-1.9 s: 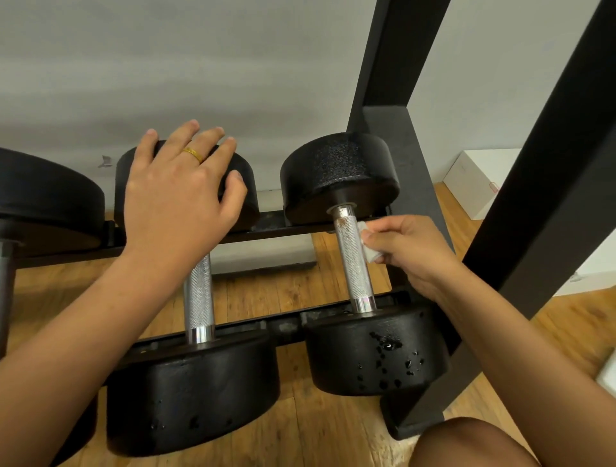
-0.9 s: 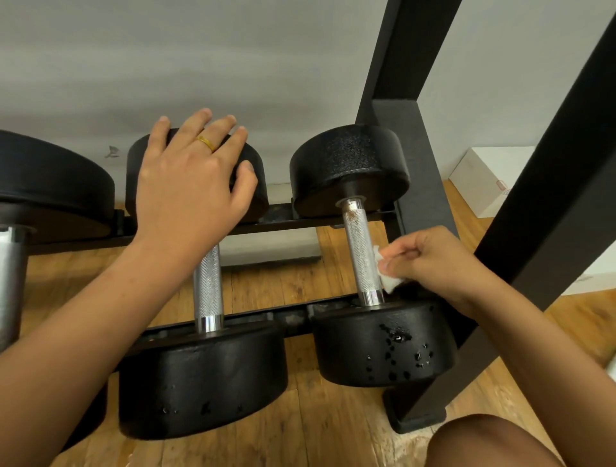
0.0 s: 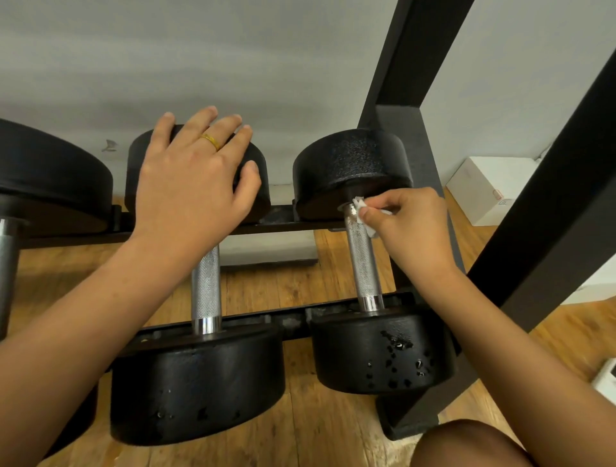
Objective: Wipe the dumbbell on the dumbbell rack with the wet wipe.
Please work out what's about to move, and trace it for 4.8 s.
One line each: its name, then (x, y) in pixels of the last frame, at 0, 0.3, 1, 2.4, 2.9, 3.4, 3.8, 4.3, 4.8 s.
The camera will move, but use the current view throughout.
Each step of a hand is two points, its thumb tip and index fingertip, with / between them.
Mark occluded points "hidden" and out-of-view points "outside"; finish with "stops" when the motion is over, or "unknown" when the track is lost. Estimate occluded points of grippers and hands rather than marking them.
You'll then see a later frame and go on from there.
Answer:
white wet wipe: (364, 214) (372, 232) (388, 287) (374, 236) (389, 290) (373, 214) (361, 217) (357, 220) (377, 258)
right hand: (361, 208)/(359, 203) (369, 224)/(368, 221) (375, 278)/(380, 274) (371, 241)/(368, 230) (380, 278)/(374, 269) (375, 209)/(374, 203) (361, 206)/(357, 203) (358, 210)/(354, 213) (370, 241)/(370, 241)

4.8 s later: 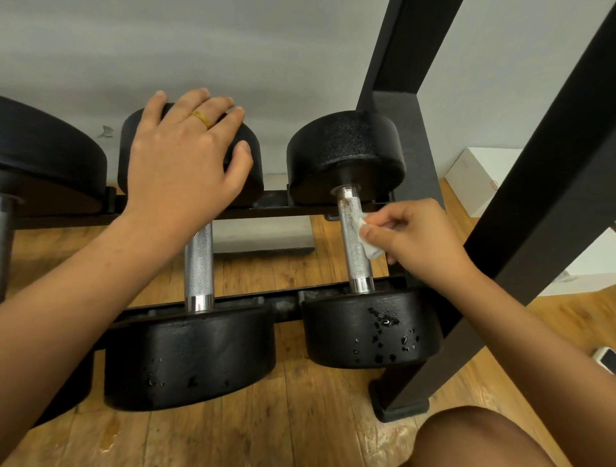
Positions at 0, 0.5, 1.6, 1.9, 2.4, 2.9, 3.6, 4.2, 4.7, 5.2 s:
white wet wipe: (369, 241) (363, 268) (341, 217) (344, 223) (351, 264) (332, 203) (331, 202) (332, 243) (324, 211) (324, 219)
right hand: (362, 225)/(362, 225) (358, 264)/(357, 260) (392, 237)/(348, 207) (380, 237)/(349, 211) (385, 266)/(349, 247) (352, 214)/(339, 198) (338, 201)/(328, 190) (336, 235)/(328, 232) (335, 219)/(324, 215) (329, 217)/(320, 215)

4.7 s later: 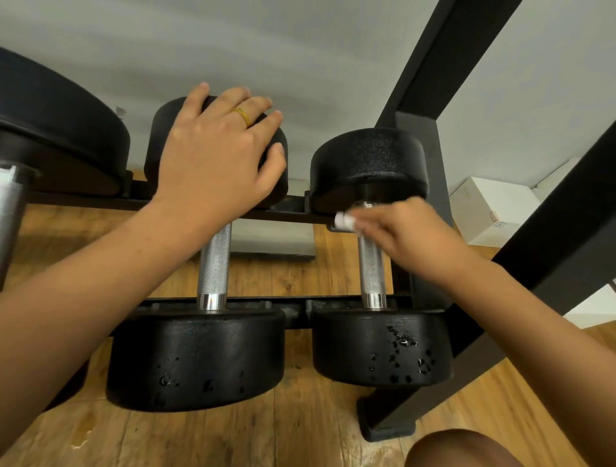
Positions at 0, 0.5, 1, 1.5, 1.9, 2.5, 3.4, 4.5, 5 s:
white wet wipe: (345, 222) (343, 230) (351, 298) (351, 261) (351, 275) (462, 327) (462, 322) (453, 321) (439, 313)
left hand: (274, 135)/(267, 106) (273, 133)/(266, 105) (277, 135)/(268, 105) (274, 136)/(263, 104) (273, 141)/(264, 109) (295, 256)/(300, 217) (285, 361)/(281, 305) (264, 362)/(267, 319) (265, 362)/(270, 321)
right hand: (356, 231)/(343, 226) (349, 228)/(339, 225) (347, 286)/(360, 294) (348, 251)/(345, 250) (353, 271)/(349, 270) (477, 325)/(472, 323) (437, 353)/(457, 307) (424, 359)/(436, 312) (392, 359)/(437, 301)

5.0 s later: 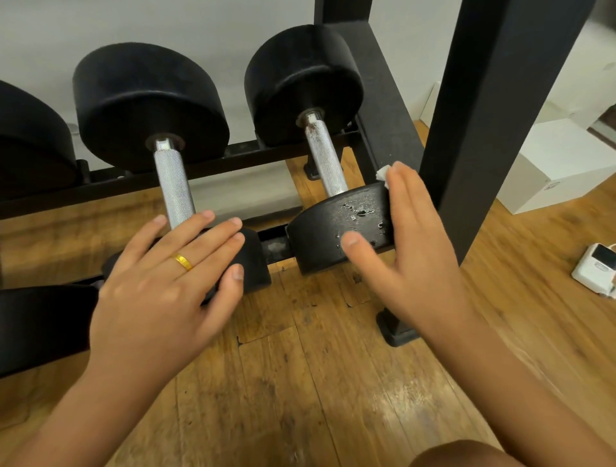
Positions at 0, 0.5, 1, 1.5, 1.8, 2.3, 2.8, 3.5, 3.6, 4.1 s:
white wet wipe: (383, 174) (363, 198) (358, 187) (331, 204) (316, 214) (293, 230) (294, 225) (333, 199) (338, 194) (369, 173)
right hand: (350, 227)/(384, 170) (347, 264)/(374, 190) (340, 260)/(367, 183) (328, 272)/(343, 192) (315, 264)/(328, 189) (313, 303)/(297, 239) (321, 288)/(293, 229) (301, 286)/(289, 216) (290, 287)/(284, 227) (353, 225)/(371, 168)

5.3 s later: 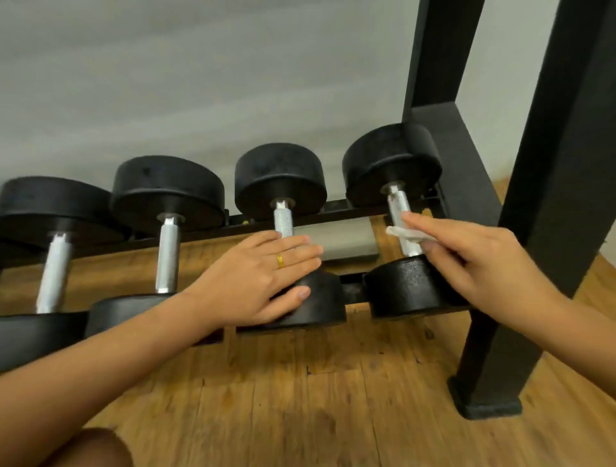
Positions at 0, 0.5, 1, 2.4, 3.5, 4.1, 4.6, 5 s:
white wet wipe: (408, 234) (332, 156) (322, 161) (310, 154) (288, 147) (281, 140) (262, 144) (250, 147)
left hand: (306, 283)/(318, 257) (270, 190)/(247, 148) (275, 193)/(249, 142) (283, 194)/(250, 140) (283, 198)/(249, 141) (277, 204)/(250, 142) (202, 186)/(199, 166) (200, 183)/(196, 162)
right hand: (431, 247)/(412, 215) (334, 161)/(336, 139) (324, 165)/(323, 150) (307, 148)/(310, 152) (287, 163)/(293, 137) (286, 161)/(287, 134) (270, 163)/(268, 135) (256, 164)/(256, 138)

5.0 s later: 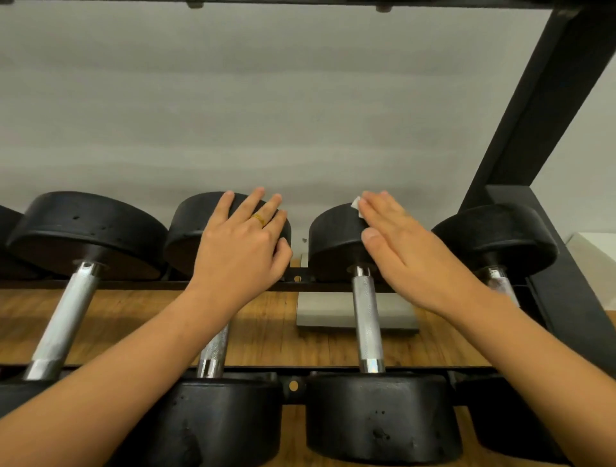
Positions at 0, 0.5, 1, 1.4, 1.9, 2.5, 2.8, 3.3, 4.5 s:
white wet wipe: (357, 205) (332, 221) (301, 224) (302, 226) (303, 227) (369, 207) (378, 215) (406, 289) (377, 291)
left hand: (283, 234)/(276, 208) (280, 234)/(264, 198) stops
right hand: (368, 226)/(361, 195) (344, 259)/(333, 209) (314, 277)/(304, 220) (315, 298)/(293, 255) (307, 277)/(307, 237) (343, 245)/(369, 188) (386, 229)/(383, 204) (407, 286)/(406, 273) (372, 290)/(366, 282)

